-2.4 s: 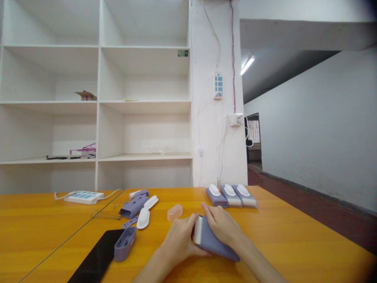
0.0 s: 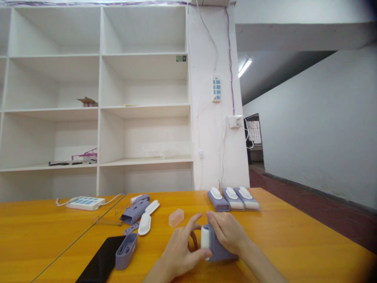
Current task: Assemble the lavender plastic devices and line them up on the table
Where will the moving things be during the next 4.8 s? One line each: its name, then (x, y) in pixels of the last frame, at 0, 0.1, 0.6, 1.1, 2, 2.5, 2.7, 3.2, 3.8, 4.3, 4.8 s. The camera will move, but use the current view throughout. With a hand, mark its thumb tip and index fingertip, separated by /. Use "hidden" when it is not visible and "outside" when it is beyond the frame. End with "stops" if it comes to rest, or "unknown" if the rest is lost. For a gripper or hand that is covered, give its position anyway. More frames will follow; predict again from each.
left hand: (209, 255)/(201, 216) (209, 256)/(202, 220) (208, 247)/(205, 252) (204, 242)/(204, 242) (205, 239)/(204, 239) (207, 239)/(208, 237) (207, 239)/(209, 238) (209, 239)/(209, 230) (206, 236)/(207, 240) (203, 232)/(206, 239) (201, 231)/(203, 235)

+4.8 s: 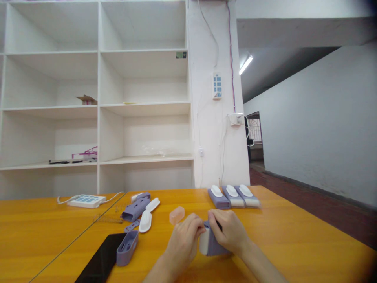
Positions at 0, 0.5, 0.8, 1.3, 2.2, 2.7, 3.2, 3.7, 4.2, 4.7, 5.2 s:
lavender device body with white roller: (213, 241) (212, 238) (213, 237) (217, 231) (226, 218) (214, 228) (208, 225) (210, 227) (210, 230) (203, 233) (200, 218)
translucent pink cap: (177, 215) (177, 215) (177, 215) (177, 215) (177, 215) (181, 219) (192, 204) (199, 215) (198, 216) (192, 215) (193, 240)
left hand: (202, 228)/(204, 233) (201, 227)/(204, 233) (200, 221)/(202, 228) (194, 216)/(193, 210) (171, 210)/(170, 209) (182, 224)/(180, 219) (189, 207)/(187, 205) (196, 220)/(195, 206) (196, 222)/(194, 208) (192, 214)/(189, 216) (189, 215)/(195, 233)
right hand: (209, 215)/(211, 227) (212, 216)/(214, 227) (213, 215)/(214, 226) (216, 207)/(218, 220) (226, 197)/(224, 210) (214, 208)/(220, 206) (203, 227)/(200, 208) (204, 225)/(201, 208) (202, 224)/(200, 205) (197, 237)/(198, 208) (198, 224)/(204, 199)

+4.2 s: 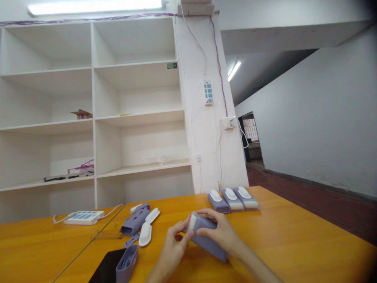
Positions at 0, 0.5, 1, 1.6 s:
lavender device body with white roller: (207, 237) (202, 241) (198, 225) (205, 229)
translucent pink cap: (193, 225) (187, 224) (189, 249) (205, 252)
left hand: (194, 231)/(192, 216) (190, 223)/(188, 224) (187, 224)/(195, 241) (122, 236)/(124, 231)
right hand: (200, 232)/(197, 212) (196, 246)/(196, 216) (195, 232)/(201, 206) (199, 227)/(202, 212)

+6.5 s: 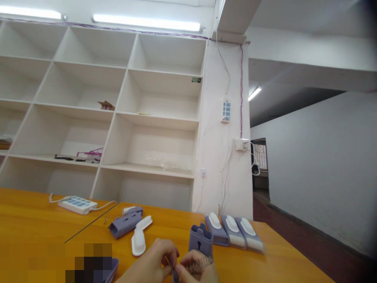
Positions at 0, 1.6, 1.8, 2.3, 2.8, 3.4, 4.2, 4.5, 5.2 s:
small lavender slotted plate: (173, 271) (174, 280) outside (175, 281) (175, 269) stops
left hand: (172, 268)/(176, 265) outside/(178, 270) outside/(183, 274) outside/(190, 267) (176, 276)/(178, 252) (178, 278)/(181, 258) (179, 278)/(181, 256) (181, 280)/(181, 257) (180, 277)/(181, 256)

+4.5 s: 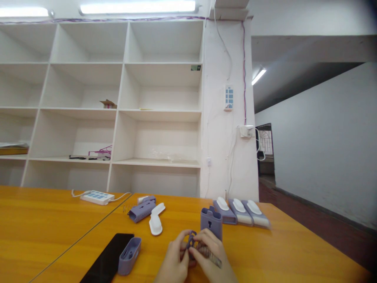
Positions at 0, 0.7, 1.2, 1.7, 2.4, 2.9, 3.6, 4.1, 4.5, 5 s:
metal coil spring: (209, 255) (209, 255) (208, 256) (208, 255) (209, 255) (209, 257) (208, 254) (210, 262) (212, 267) (213, 265)
left hand: (196, 251)/(195, 233) (195, 248)/(195, 233) (195, 247)/(194, 234) (194, 249)/(194, 235) (195, 248)/(195, 238) (198, 248)/(197, 243) (195, 248)/(196, 240) (197, 249)/(198, 241) (197, 250)/(198, 242) (198, 251)/(201, 243)
right hand: (193, 248)/(192, 246) (194, 245)/(193, 244) (194, 245)/(192, 244) (196, 247)/(194, 248) (196, 251)/(195, 250) (199, 257)/(188, 243) (197, 253)/(191, 254) (199, 255)/(192, 254) stops

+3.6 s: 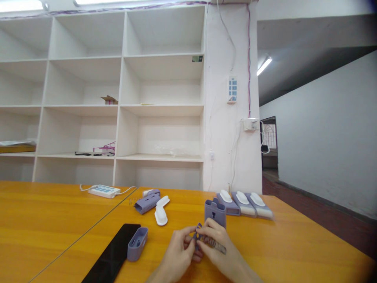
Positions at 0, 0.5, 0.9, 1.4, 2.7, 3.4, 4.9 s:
metal coil spring: (213, 243) (215, 250) (217, 254) (218, 253) (221, 234) (220, 237) (223, 254)
left hand: (200, 237)/(201, 230) (202, 238)/(202, 231) (202, 239)/(203, 231) (203, 240)/(206, 232) (197, 233)/(200, 237) stops
right hand: (202, 242)/(197, 242) (204, 243)/(197, 243) (204, 244)/(197, 242) (205, 244)/(198, 243) (199, 232)/(200, 225) (198, 236)/(197, 229) (200, 241)/(200, 238)

